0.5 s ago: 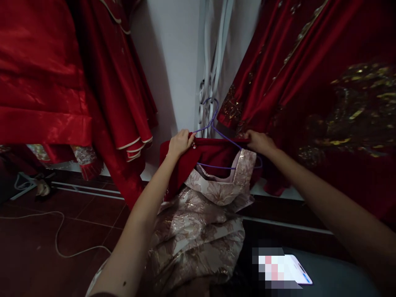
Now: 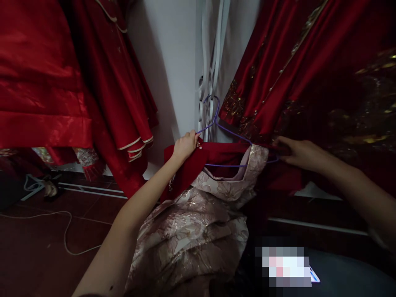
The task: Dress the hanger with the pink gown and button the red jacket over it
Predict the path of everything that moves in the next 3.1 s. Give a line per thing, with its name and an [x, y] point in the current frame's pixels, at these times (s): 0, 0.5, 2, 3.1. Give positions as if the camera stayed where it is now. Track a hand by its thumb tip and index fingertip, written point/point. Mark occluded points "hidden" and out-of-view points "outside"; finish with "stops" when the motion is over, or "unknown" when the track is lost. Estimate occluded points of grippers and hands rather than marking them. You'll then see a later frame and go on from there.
pink brocade gown: [199, 227] [194, 236] stops
purple wire hanger: [215, 137] [213, 135] [211, 127] [211, 127]
left hand: [200, 136]/[194, 137] [203, 135]/[193, 137] [201, 170]/[203, 166] [210, 167]/[211, 167]
right hand: [272, 157]/[274, 150] [220, 152]/[227, 158] [209, 168]/[209, 163] [210, 165]/[210, 157]

